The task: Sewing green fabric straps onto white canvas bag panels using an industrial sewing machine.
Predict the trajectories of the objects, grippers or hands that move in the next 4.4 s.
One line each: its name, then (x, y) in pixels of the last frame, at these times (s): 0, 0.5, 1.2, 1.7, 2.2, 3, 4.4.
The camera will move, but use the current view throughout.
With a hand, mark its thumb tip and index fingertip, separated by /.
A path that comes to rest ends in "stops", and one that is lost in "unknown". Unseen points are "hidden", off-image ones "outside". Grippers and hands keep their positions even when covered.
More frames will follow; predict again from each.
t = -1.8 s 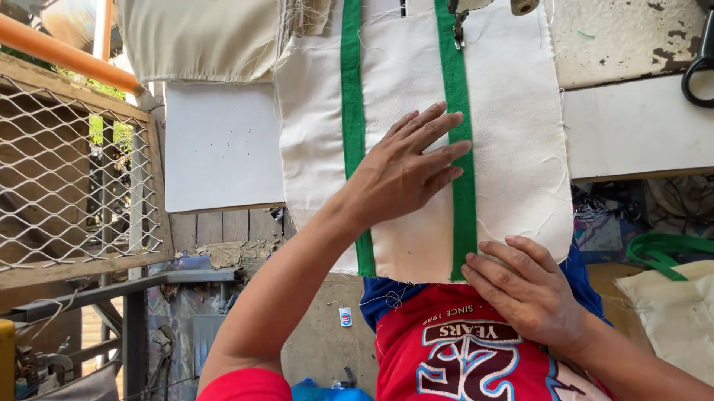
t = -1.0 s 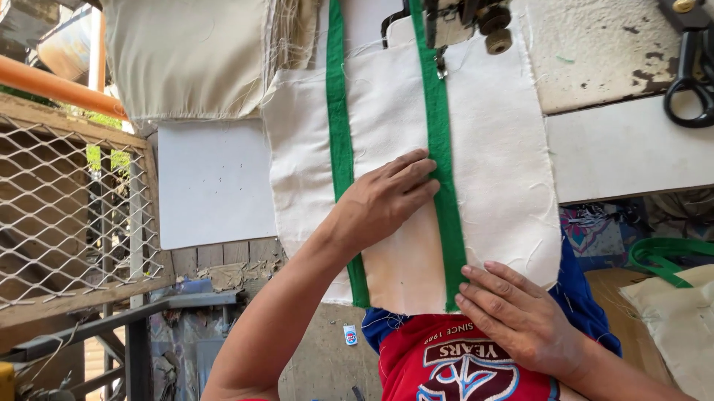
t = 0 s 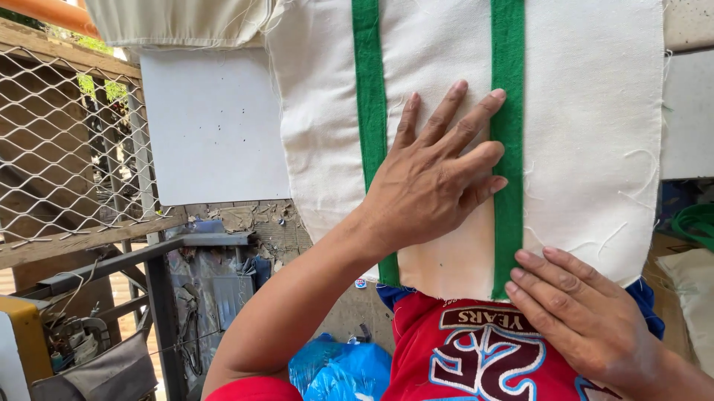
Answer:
white canvas bag panel with green straps: (457, 123) (457, 113) outside outside outside outside outside
left hand: (502, 179)/(487, 161) (504, 189)/(491, 157) (510, 61)/(496, 38) (522, 90)/(517, 52) (521, 58)/(518, 10) (494, 37)/(515, 40) (421, 21)/outside
right hand: (531, 312)/(508, 286) (527, 320)/(503, 291) (537, 190)/(518, 163) (536, 131)/(518, 116) (538, 80)/(520, 70) (529, 75)/(529, 31) outside

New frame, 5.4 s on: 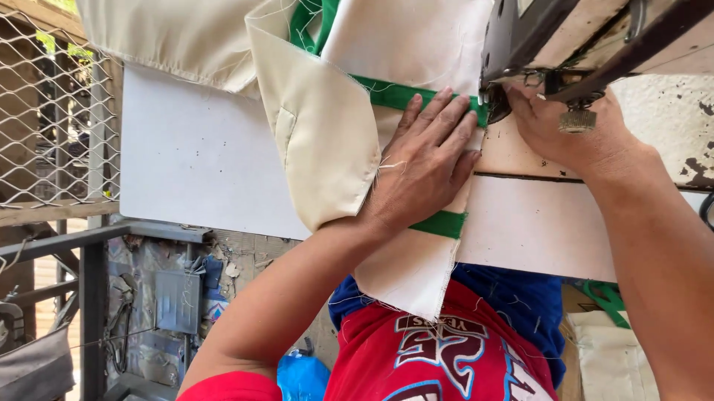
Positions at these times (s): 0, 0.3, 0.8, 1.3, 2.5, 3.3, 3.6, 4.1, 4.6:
white canvas bag panel with green straps: (385, 128) (383, 133) (387, 119) (388, 135) (525, 229) (528, 226) (527, 210) (518, 190) (528, 164)
left hand: (477, 146)/(475, 114) (472, 145)/(475, 110) (477, 136)/(477, 94) (376, 168)/(368, 110) (470, 203)/(472, 145) (467, 196)/(473, 145) (443, 244)/(456, 233) (440, 207)/(445, 205) (448, 232)/(450, 208)
right hand: (565, 86)/(522, 79) (555, 111)/(514, 93) (475, 224)/(477, 192) (413, 262)/(420, 233) (513, 205)/(523, 142) (487, 197)/(488, 155) (486, 269)/(477, 234) (487, 232)/(473, 195) (483, 234)/(473, 194)

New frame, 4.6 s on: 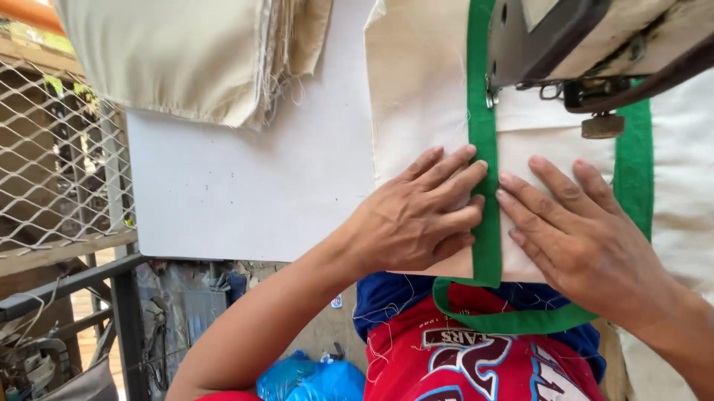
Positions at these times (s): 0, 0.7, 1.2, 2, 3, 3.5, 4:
white canvas bag panel with green straps: (552, 156) (555, 137) (556, 138) (511, 87) (507, 80) (498, 73) (457, 73)
left hand: (474, 237)/(472, 210) (467, 252)/(461, 225) (462, 258)/(472, 240) (452, 183)/(470, 162) (435, 122)/(443, 127) (424, 48)/(458, 45) (437, 48)/outside
right hand: (511, 233)/(496, 193) (508, 256)/(491, 222) (507, 265)/(490, 244) (501, 198)/(493, 156) (505, 188)/(493, 142) (491, 220)/(490, 162) (636, 209)/(574, 186)

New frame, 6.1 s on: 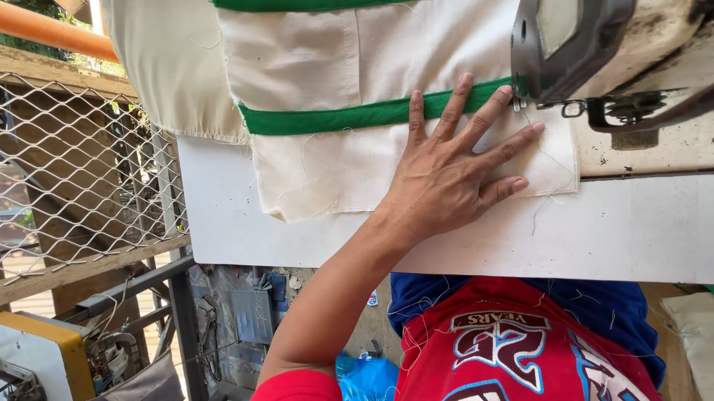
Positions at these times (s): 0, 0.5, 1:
left hand: (524, 183)/(540, 126) (524, 190)/(539, 134) (474, 103)/(475, 94)

